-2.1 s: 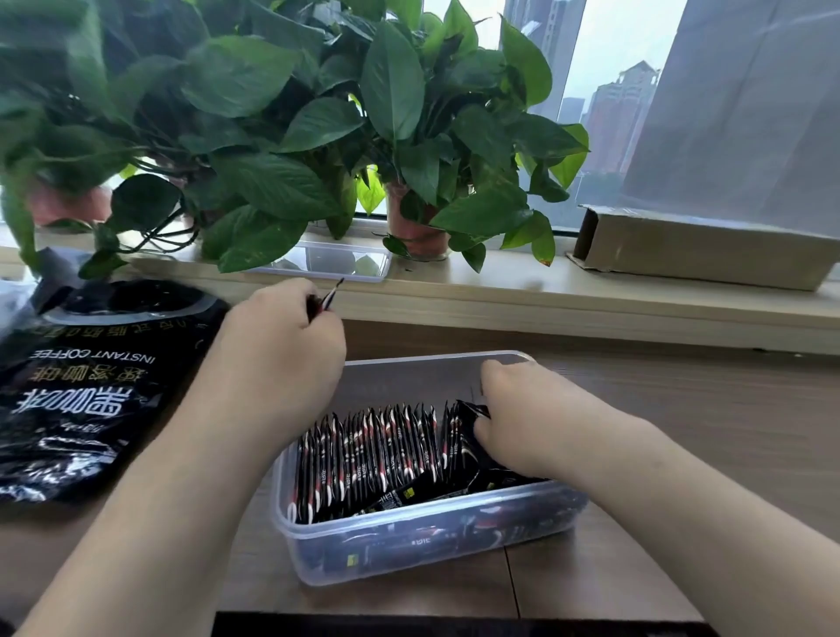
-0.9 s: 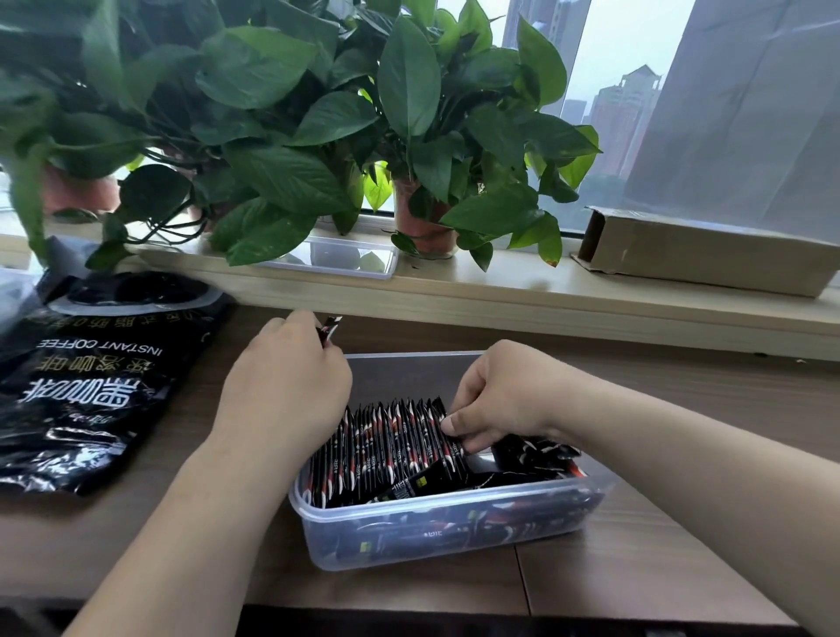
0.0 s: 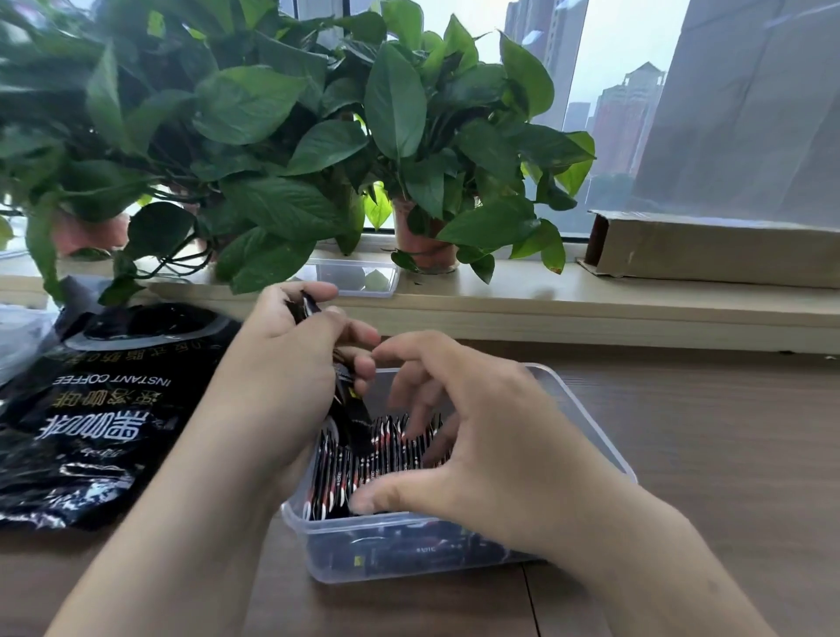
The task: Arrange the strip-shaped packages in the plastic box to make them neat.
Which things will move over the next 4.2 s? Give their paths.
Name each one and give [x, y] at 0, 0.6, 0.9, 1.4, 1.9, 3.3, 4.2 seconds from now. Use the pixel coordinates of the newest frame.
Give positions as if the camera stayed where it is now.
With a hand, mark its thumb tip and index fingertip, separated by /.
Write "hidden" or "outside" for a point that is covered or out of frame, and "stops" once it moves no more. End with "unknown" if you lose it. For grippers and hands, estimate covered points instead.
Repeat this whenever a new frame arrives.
clear plastic box: [446, 483] [446, 483] [446, 483] [446, 483] [446, 483] [451, 473] [464, 492]
small bunch of black coffee sticks: [336, 374] [370, 367] [396, 374] [551, 363] [526, 410] [503, 452] hidden
left hand: [335, 308]/[338, 287] [375, 310]/[365, 317] [396, 315]/[383, 328] [393, 382]/[450, 388] [436, 448]/[483, 476] [301, 408]/[327, 350] [437, 443]/[514, 447]
right hand: [355, 510]/[365, 361] [379, 421]/[385, 361] [411, 395]/[406, 393] [558, 365]/[570, 396] [522, 407]/[547, 420] [544, 370]/[526, 375] [506, 451]/[501, 469]

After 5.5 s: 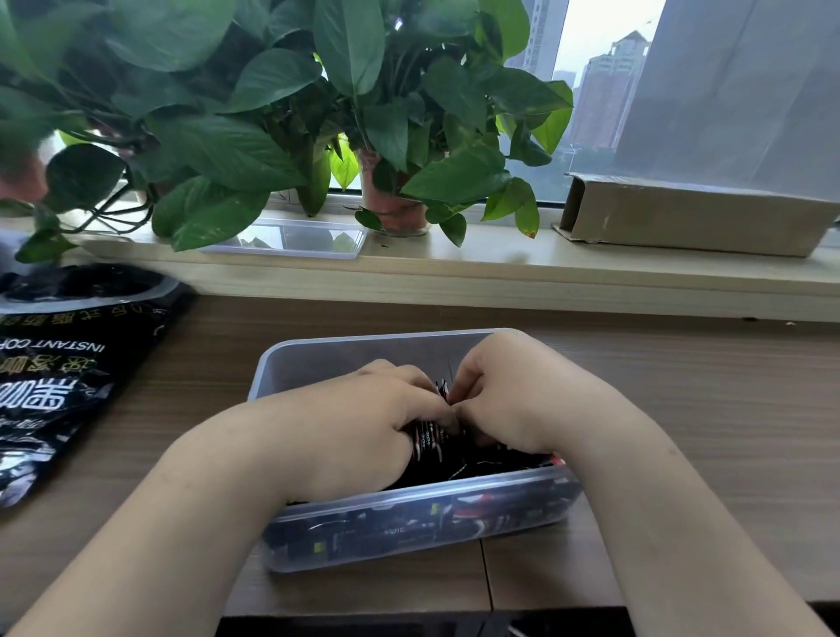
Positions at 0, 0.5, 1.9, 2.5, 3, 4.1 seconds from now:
black and red coffee stick: hidden hidden [489, 367] [476, 359] [482, 379] [460, 404]
left hand: [393, 429]/[471, 429] [411, 433]/[484, 449] [425, 433]/[479, 450] [427, 440]/[480, 429] [431, 441]/[500, 440] [425, 434]/[492, 441]
right hand: [455, 411]/[450, 422] [471, 394]/[448, 394] [486, 354]/[494, 345] [477, 348]/[483, 344] [496, 391]/[485, 356] [480, 391]/[499, 395]

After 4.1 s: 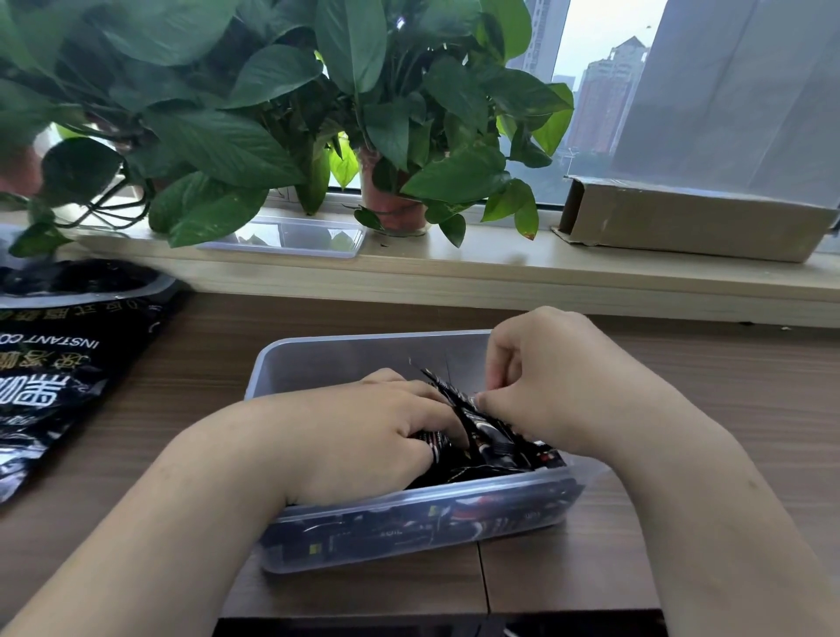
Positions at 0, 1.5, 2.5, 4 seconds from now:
black and red coffee stick: [459, 405] [453, 378] hidden hidden
left hand: [424, 435]/[491, 443] [434, 421]/[477, 427] [459, 424]/[481, 433] [481, 407]/[493, 392]
right hand: [480, 392]/[499, 397] [489, 420]/[475, 426] [487, 376]/[490, 364] [517, 325]/[519, 343]

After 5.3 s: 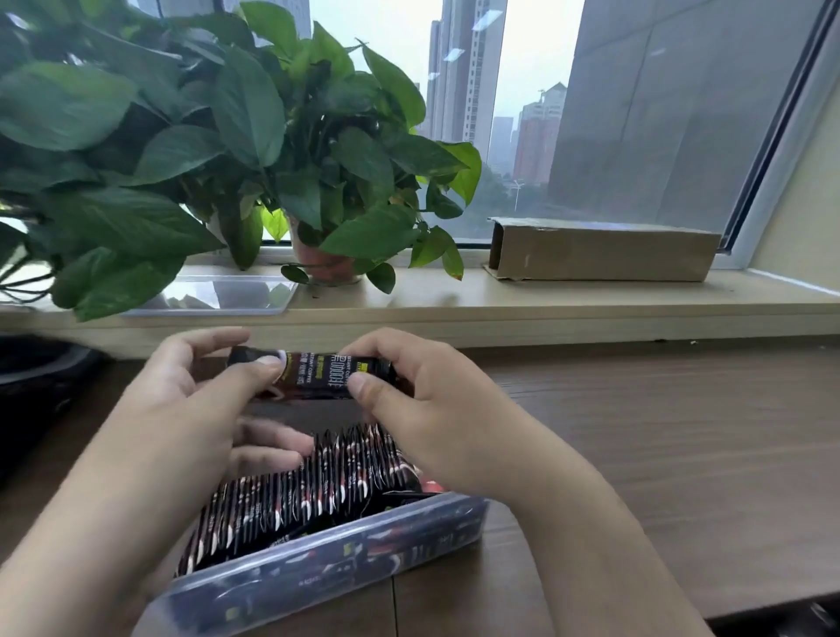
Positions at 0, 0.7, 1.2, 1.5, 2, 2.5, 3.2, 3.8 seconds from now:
stack of black coffee sticks: [315, 374] [300, 400] [248, 393] [184, 384] [235, 416] [235, 418] [242, 415] [209, 388]
few black coffee sticks with yellow labels: hidden hidden hidden hidden hidden hidden [373, 506] [430, 432]
left hand: [265, 353]/[253, 337] [261, 375]/[257, 350] [223, 366]/[244, 372] [189, 356]/[206, 362] [257, 399]/[258, 409] [265, 390]/[264, 390] [272, 393]/[265, 387] [228, 369]/[230, 372]
right hand: [353, 376]/[336, 370] [340, 406]/[314, 398] [283, 406]/[253, 370] [336, 381]/[325, 375] [394, 465]/[388, 465] [356, 470]/[452, 493] [382, 507]/[375, 508] [405, 405]/[396, 417]

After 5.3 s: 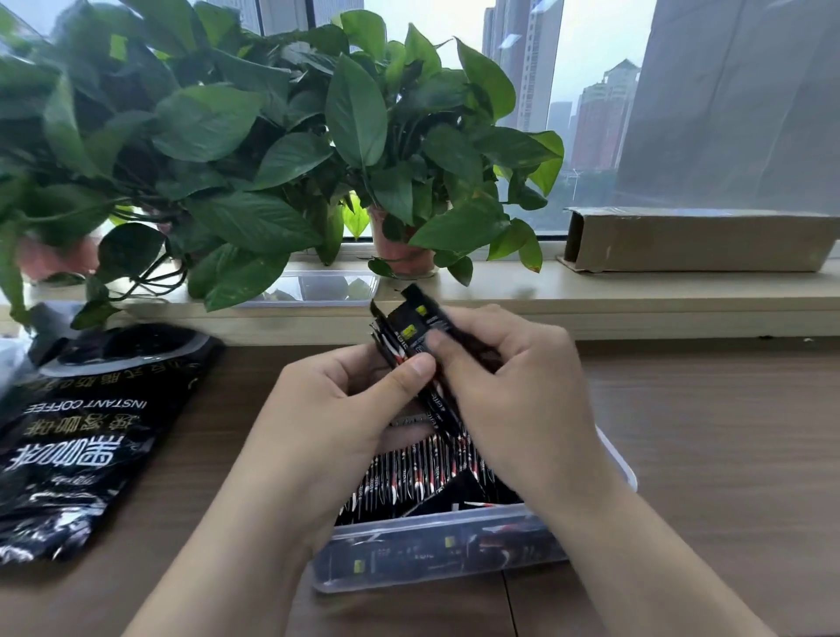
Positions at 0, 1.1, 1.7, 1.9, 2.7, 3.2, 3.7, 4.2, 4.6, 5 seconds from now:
stack of black coffee sticks: [404, 368] [373, 372] [376, 351] [389, 379] [397, 401] [339, 351] [511, 442] [486, 448] [479, 441] [468, 414]
few black and red coffee sticks: hidden hidden hidden hidden [453, 369] [562, 318] [605, 314] [587, 335] [534, 400] hidden
left hand: [427, 370]/[436, 356] [371, 314]/[387, 340] [403, 340]/[408, 345] [420, 372]/[430, 376] [426, 373]/[437, 366] [391, 316]/[358, 373] [483, 435]/[565, 455] [453, 445]/[509, 468] [455, 448]/[505, 465] [445, 425]/[497, 433]
right hand: [439, 333]/[419, 312] [397, 401]/[384, 351] [391, 384]/[400, 354] [418, 398]/[413, 379] [452, 380]/[452, 390] [558, 332]/[557, 332] [602, 329]/[602, 331] [590, 347]/[589, 352] [540, 423]/[570, 411] [517, 441]/[537, 452]

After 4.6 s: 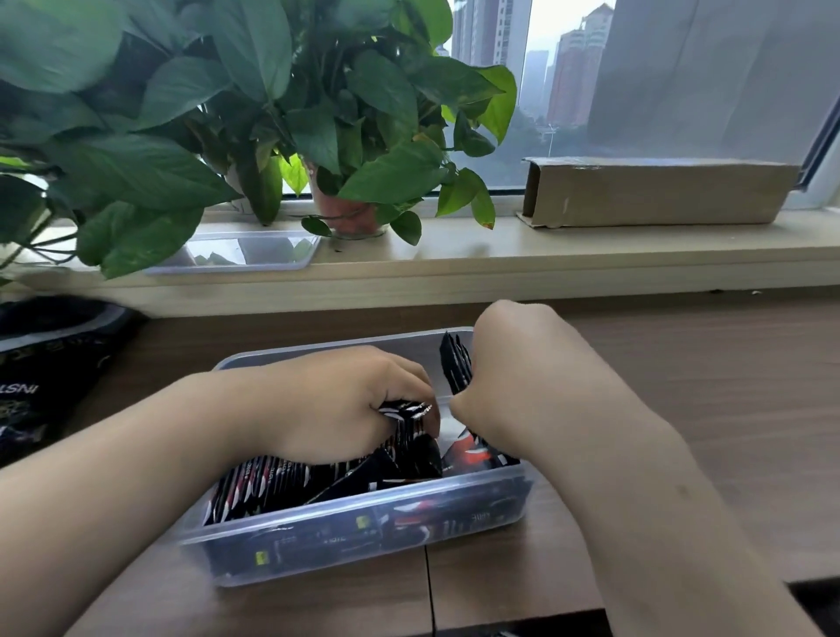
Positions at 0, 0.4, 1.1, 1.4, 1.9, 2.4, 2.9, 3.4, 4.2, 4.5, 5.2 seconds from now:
stack of black coffee sticks: [406, 412] [395, 384] [405, 399] [419, 399] [410, 398] [412, 397] [357, 363] [337, 339] [240, 370] [261, 353] [249, 358]
small bunch of black and red coffee sticks: hidden hidden hidden hidden hidden [406, 467] [423, 448] [421, 444] [346, 351] [306, 327] [275, 364]
left hand: [377, 422]/[434, 436] [370, 397]/[427, 403] [409, 411]/[439, 413] [427, 418]/[445, 417] [412, 412]/[434, 414] [423, 413]/[444, 417] [382, 405]/[383, 395] [369, 355]/[343, 370] [244, 311]/[250, 328] [260, 283]/[260, 325] [263, 295]/[260, 291]
right hand: [467, 391]/[492, 379] [447, 411]/[463, 423] [461, 407]/[445, 418] [468, 394]/[445, 410] [455, 449]/[468, 472] [429, 462]/[430, 476] [438, 450]/[427, 456] [443, 446]/[424, 457] [362, 353]/[344, 369] [318, 347]/[295, 354] [218, 445]/[269, 313]

